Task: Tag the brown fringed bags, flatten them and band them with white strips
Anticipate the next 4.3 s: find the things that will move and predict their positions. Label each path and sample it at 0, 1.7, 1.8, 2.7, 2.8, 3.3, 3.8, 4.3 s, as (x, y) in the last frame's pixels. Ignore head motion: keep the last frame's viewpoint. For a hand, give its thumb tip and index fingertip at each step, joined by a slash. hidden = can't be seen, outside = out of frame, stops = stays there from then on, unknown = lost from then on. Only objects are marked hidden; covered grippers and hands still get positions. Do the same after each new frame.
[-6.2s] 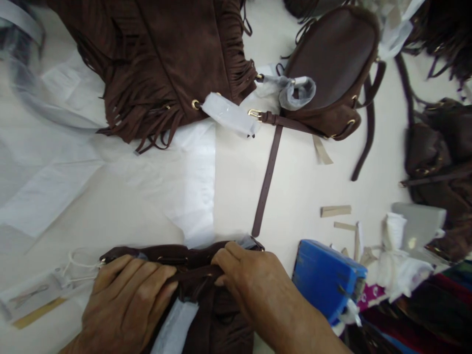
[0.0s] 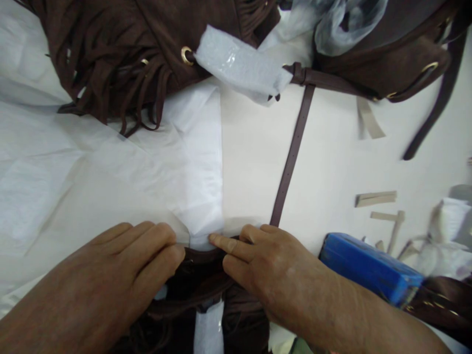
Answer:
brown fringed bag: (206, 313) (210, 317) (199, 326) outside outside outside outside outside
right hand: (237, 277)/(228, 269) (242, 272)/(230, 269) (244, 271)/(230, 269) (242, 296)/(226, 271) (228, 337)/(233, 304) (217, 332)/(230, 318) (293, 348)/(277, 321) outside

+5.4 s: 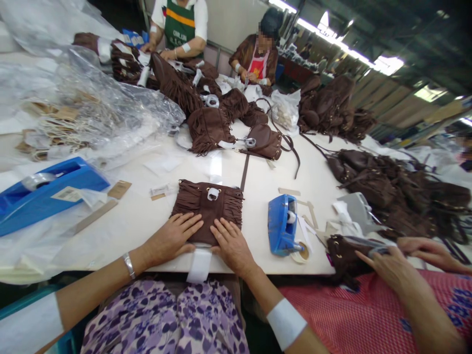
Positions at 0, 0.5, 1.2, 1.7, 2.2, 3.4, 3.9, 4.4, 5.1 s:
white banding strip: (216, 167) (216, 167) (216, 167) (216, 167) (216, 167) (216, 167) (215, 161) (214, 174) (214, 199)
left hand: (194, 245)/(204, 223) (194, 242)/(202, 230) (164, 228)/(176, 217) (174, 234)/(171, 220) (167, 231)/(172, 225) (203, 218)/(214, 207) unknown
right hand: (210, 248)/(211, 228) (213, 244)/(210, 233) (206, 247)/(198, 234) stops

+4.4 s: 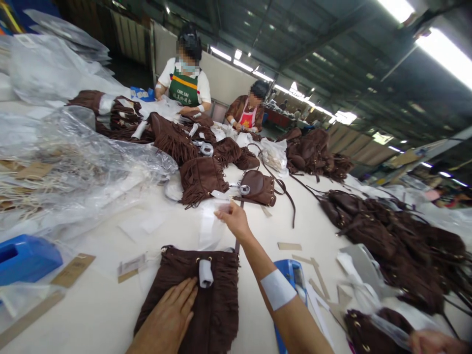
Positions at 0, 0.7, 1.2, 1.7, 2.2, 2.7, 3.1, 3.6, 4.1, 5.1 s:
white banding strip: (206, 234) (203, 279) (194, 307) (191, 325) (192, 326) (194, 318) (196, 305) (197, 295) (198, 296) (198, 302)
left hand: (188, 310)/(200, 289) (184, 311)/(199, 292) (180, 308)/(199, 275) (180, 309)/(206, 287) (192, 307)/(206, 286) (193, 315)/(207, 286) (188, 318)/(207, 287) (186, 328)/(207, 287) (192, 329)/(207, 288) (191, 330)/(209, 289)

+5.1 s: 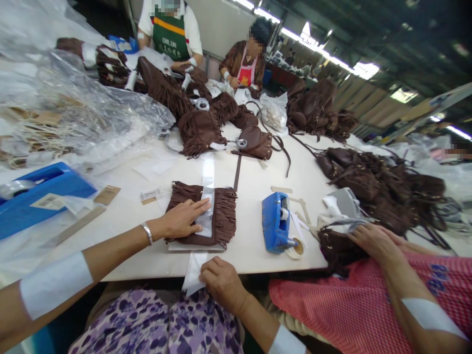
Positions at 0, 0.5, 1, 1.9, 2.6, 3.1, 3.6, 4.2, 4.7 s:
right hand: (201, 277)/(201, 282) (208, 276)/(199, 281) (205, 242)/(201, 244) (207, 251)/(203, 251) (212, 196)/(207, 191) (208, 286)/(209, 283) (196, 274)/(199, 286) (198, 277)/(203, 288) (195, 280)/(199, 288)

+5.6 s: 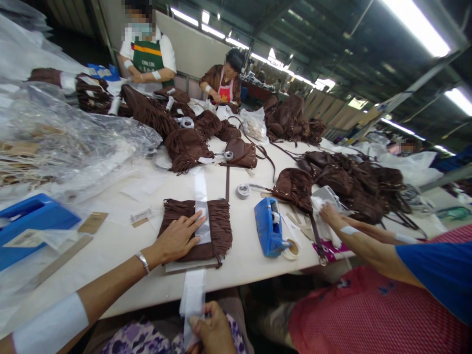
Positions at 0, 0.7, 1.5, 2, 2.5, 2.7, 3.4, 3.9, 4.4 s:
left hand: (198, 237)/(207, 219) (196, 237)/(204, 227) (193, 236)/(205, 228) (193, 236)/(206, 228) (192, 235)/(201, 210) (193, 235)/(198, 209) (191, 240)/(205, 234) (198, 246)/(204, 236) (198, 250)/(204, 236)
right hand: (190, 311)/(198, 315) (193, 323)/(193, 303) (178, 341)/(188, 335) (214, 273)/(195, 267) (204, 230)/(203, 230) (203, 230)/(203, 231) (202, 251)/(200, 255) (204, 256)/(203, 259) (200, 303)/(194, 311)

